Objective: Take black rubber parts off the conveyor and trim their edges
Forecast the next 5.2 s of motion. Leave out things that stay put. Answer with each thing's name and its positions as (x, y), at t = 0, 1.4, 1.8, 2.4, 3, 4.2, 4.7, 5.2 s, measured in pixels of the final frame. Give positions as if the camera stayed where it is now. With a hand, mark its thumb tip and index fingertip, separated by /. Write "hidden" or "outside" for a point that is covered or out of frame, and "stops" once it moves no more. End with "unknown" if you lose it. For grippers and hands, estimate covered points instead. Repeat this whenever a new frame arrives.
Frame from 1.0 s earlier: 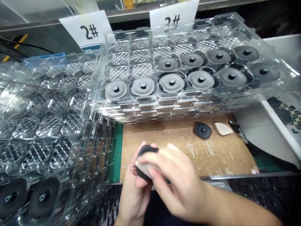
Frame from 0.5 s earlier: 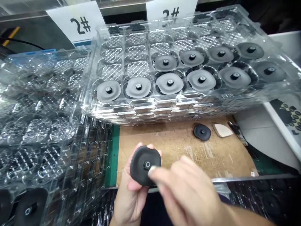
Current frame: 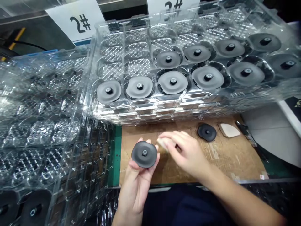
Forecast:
black rubber diaphragm with metal center: (144, 154) (152, 166) (153, 167) (159, 188) (147, 207) (147, 188) (144, 166) (146, 176)
white wedge-shaped sponge: (164, 144) (155, 179) (185, 182) (149, 205) (176, 203) (133, 175) (167, 142) (165, 161)
left hand: (132, 158)/(139, 142) (150, 169)/(148, 147) (143, 172)/(149, 149) (153, 207)/(151, 163) (130, 225)/(140, 179) (134, 184)/(155, 164) (132, 169)/(150, 148) unknown
right hand: (166, 150)/(159, 147) (163, 180)/(148, 184) (185, 180)/(177, 183) (179, 201)/(156, 199) (174, 212)/(162, 192) (151, 179)/(137, 180) (171, 148)/(162, 142) (147, 183)/(133, 181)

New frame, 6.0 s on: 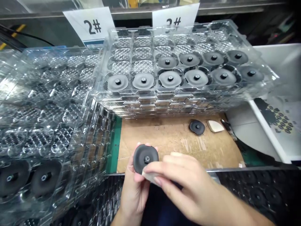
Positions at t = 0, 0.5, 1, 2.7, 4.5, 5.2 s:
black rubber diaphragm with metal center: (146, 159) (161, 177) (160, 191) (151, 176) (166, 187) (159, 184)
white wedge-shaped sponge: (151, 176) (166, 157) (142, 169) (140, 159) hidden (160, 147)
left hand: (146, 166)/(142, 146) (157, 182)/(153, 155) (150, 219)/(155, 180) (141, 178)/(153, 157) (173, 181)/(179, 177) (146, 196)/(154, 152)
right hand: (151, 176)/(137, 173) (184, 173)/(169, 163) (164, 185)/(143, 179) (156, 163)/(141, 165) (165, 170)/(152, 177) (178, 167)/(172, 156)

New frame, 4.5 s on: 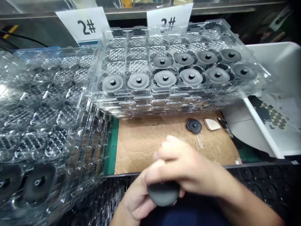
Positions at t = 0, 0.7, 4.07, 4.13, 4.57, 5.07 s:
black rubber diaphragm with metal center: (164, 189) (157, 184) hidden hidden outside (152, 217)
left hand: (170, 182)/(176, 178) (143, 198)/(152, 153) unknown
right hand: (162, 172)/(149, 179) (177, 167)/(170, 157) unknown

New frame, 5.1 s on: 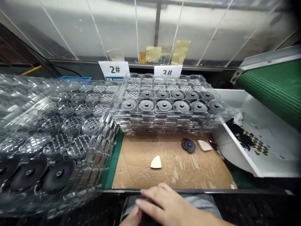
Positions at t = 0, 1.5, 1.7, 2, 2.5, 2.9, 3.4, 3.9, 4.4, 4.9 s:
black rubber diaphragm with metal center: (149, 219) (147, 94) stops
black rubber diaphragm with metal center: hidden (145, 151) (150, 152) (161, 153) (169, 158) (163, 157) (154, 158) (156, 156) (162, 147) (155, 143)
white wedge-shaped sponge: (156, 163) (147, 154) (144, 137) (163, 140) (164, 141) (164, 157) (162, 156) (159, 154) (156, 148) (166, 143)
left hand: (139, 196)/(148, 191) (145, 150)/(143, 143) (151, 150)/(150, 145) (159, 146)/(159, 142) (166, 163)/(168, 155) (154, 157)/(162, 150) (147, 156)/(147, 148) (156, 157)/(153, 147) (162, 151)/(159, 140) (152, 145)/(149, 135)
right hand: (150, 225)/(138, 202) (147, 151)/(139, 151) (151, 145)/(144, 141) (170, 146)/(163, 144) (171, 142)/(162, 141) (168, 162)/(163, 155) (161, 163)/(157, 164) (161, 153)/(153, 150) (166, 152)/(158, 144) (168, 150)/(161, 144)

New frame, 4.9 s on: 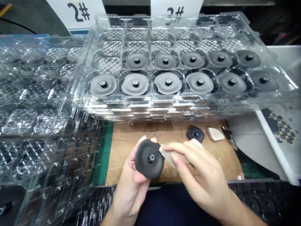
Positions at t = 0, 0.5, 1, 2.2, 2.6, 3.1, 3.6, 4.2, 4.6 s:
black rubber diaphragm with metal center: (150, 159) (145, 155) (147, 154) (159, 193) (165, 188) (151, 167) (141, 152) (149, 165) (153, 164)
white wedge-shaped sponge: (170, 156) (142, 151) (142, 154) (151, 184) (180, 191) (163, 189) (167, 157) (162, 189) (184, 189)
left hand: (143, 170)/(142, 139) (146, 158)/(140, 138) (147, 162)/(145, 138) (159, 191)/(160, 171) (167, 206)/(158, 159) (152, 173)/(144, 147) (136, 158)/(136, 140) (153, 167)/(143, 144) (155, 170)/(146, 144)
right hand: (172, 171)/(160, 162) (157, 161)/(142, 154) (154, 165)/(141, 154) (170, 210)/(152, 191) (194, 208)/(181, 196) (172, 190)/(158, 182) (167, 155)/(161, 151) (163, 183)/(149, 180) (187, 189)/(174, 186)

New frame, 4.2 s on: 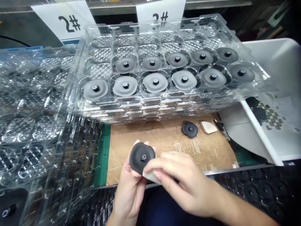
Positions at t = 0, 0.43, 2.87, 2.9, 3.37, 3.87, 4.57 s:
black rubber diaphragm with metal center: (142, 158) (145, 157) (165, 200) (164, 200) (162, 190) (154, 194) (141, 200)
white wedge-shaped sponge: (152, 175) (171, 173) (182, 171) (165, 202) (161, 177) (130, 198) (119, 192)
left hand: (146, 159)/(137, 140) (148, 161)/(137, 139) (160, 216)/(163, 170) unknown
right hand: (153, 170)/(140, 169) (174, 173)/(161, 171) (188, 178)/(174, 169) (188, 195)/(170, 190) (172, 189)/(149, 189) (155, 201)/(134, 197) (154, 206)/(132, 199)

